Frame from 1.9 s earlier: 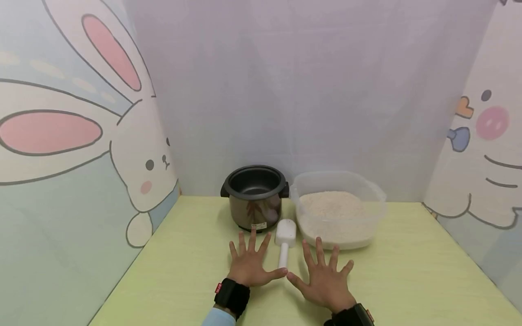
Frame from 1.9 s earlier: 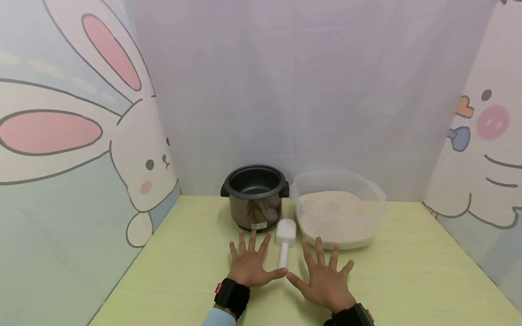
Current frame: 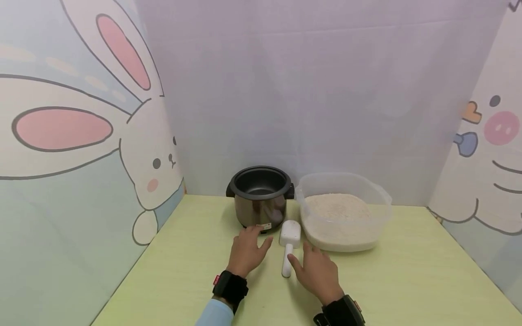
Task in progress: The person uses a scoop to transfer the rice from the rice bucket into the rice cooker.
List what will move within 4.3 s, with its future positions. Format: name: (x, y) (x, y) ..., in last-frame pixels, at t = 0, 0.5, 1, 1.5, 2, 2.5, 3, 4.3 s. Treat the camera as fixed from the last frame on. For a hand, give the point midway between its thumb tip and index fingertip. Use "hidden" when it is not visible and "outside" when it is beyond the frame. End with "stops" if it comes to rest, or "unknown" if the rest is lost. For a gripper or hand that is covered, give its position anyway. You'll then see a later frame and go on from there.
white plastic rice scoop: (290, 239) (290, 239) (290, 239) (290, 239) (290, 239) (290, 238) (292, 236) (305, 199)
left hand: (271, 233) (252, 223) (234, 202) (229, 184) (229, 184) (234, 189) stops
right hand: (300, 251) (293, 255) (289, 254) (286, 257) (287, 257) (293, 258) (297, 257) (317, 220)

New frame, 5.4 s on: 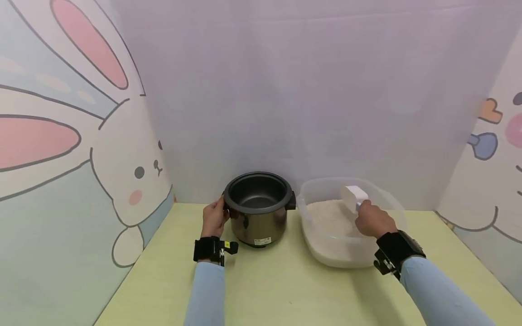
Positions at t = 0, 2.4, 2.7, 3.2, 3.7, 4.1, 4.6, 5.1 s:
white plastic rice scoop: (356, 199) (342, 212) (341, 214) (334, 220) (330, 221) (329, 220) (327, 215) (331, 205)
right hand: (367, 214) (351, 223) (349, 226) (347, 227) (342, 227) (340, 223) (342, 219) (347, 211)

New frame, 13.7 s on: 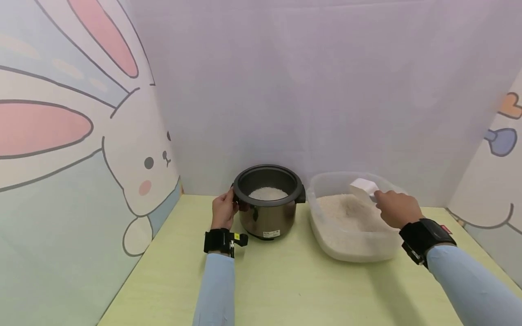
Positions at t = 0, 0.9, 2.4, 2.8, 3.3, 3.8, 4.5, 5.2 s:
white plastic rice scoop: (366, 191) (374, 201) (360, 214) (356, 216) (349, 213) (346, 212) (344, 206) (341, 176)
right hand: (380, 206) (391, 216) (373, 223) (368, 224) (361, 224) (359, 218) (361, 211) (356, 184)

